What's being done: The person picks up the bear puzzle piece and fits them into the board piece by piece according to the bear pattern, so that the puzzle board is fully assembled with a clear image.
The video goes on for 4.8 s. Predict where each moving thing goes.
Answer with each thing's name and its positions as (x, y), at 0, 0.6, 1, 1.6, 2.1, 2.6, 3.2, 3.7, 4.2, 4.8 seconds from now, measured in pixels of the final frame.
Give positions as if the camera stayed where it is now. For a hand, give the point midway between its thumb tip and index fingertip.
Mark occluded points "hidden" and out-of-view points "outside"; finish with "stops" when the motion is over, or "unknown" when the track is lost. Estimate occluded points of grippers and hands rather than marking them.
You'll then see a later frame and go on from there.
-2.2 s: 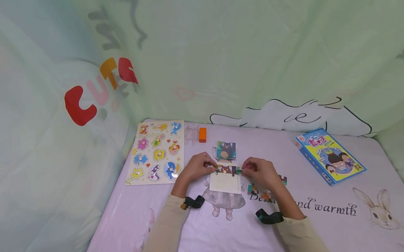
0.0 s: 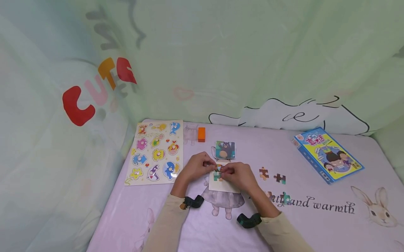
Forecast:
right hand: (230, 173) (231, 173) (230, 174) (230, 175) (231, 174) (231, 175) (231, 175) (231, 177) (233, 176) (252, 169)

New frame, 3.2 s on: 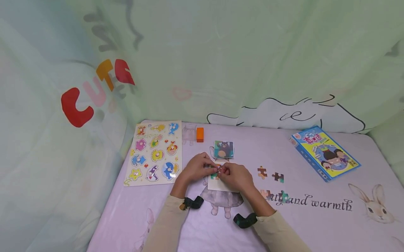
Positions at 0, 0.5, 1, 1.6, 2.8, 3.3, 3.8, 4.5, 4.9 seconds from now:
brown and orange puzzle piece: (262, 172) (262, 172) (262, 172) hidden (262, 172) (262, 172) (263, 171) (262, 165) (256, 164)
right hand: (230, 174) (230, 176) (232, 175) (250, 168) (272, 168) (272, 172) (274, 172) (273, 165) (268, 163)

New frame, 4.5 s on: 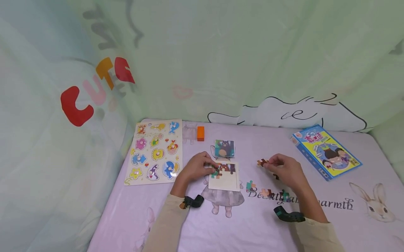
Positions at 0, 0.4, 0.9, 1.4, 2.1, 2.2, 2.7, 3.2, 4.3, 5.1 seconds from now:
brown and orange puzzle piece: (263, 164) (257, 163) (250, 165) (243, 170) (230, 173) (228, 173) (223, 174) stops
right hand: (274, 164) (269, 162) (260, 163) (252, 166) (241, 170) (240, 170) (236, 171) stops

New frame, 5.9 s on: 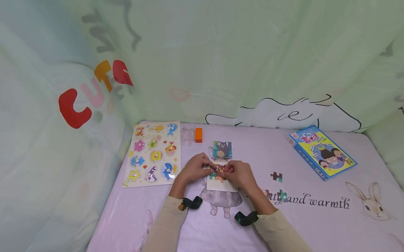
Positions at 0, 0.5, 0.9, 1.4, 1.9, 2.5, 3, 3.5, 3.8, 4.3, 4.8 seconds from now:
dark brown and green puzzle piece: (276, 177) (276, 177) (276, 177) (276, 177) (276, 176) (276, 176) (276, 176) (269, 175) (260, 171) (249, 168) (241, 169)
right hand: (233, 173) (234, 172) (246, 167) (273, 165) (286, 171) (285, 175) (286, 175) (277, 173) (271, 169) (261, 167) (252, 167)

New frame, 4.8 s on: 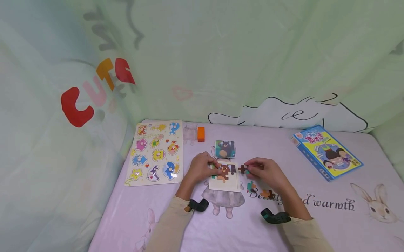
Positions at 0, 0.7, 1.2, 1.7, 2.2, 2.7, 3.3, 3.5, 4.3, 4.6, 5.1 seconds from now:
dark brown and green puzzle piece: (244, 169) (235, 173) (232, 175) stops
left hand: (229, 169) (229, 169) (229, 169) (229, 169) (231, 171) (232, 172) (234, 172) stops
right hand: (255, 167) (247, 171) (244, 172) (244, 173) (247, 169) (246, 172) stops

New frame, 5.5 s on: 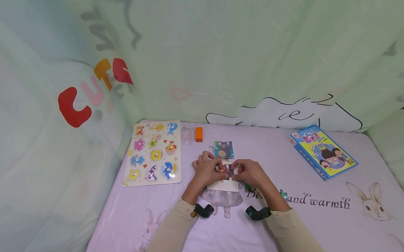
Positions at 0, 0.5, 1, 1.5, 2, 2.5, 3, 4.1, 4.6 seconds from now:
teal and orange corner puzzle piece: (247, 188) (247, 188) (247, 188) (247, 188) (247, 188) (249, 187) (248, 186) (246, 182) (235, 178)
left hand: (233, 172) (234, 172) (223, 171) stops
right hand: (241, 173) (241, 173) (241, 174) (250, 172) (258, 182) (259, 185) (258, 184) (255, 178) (245, 173)

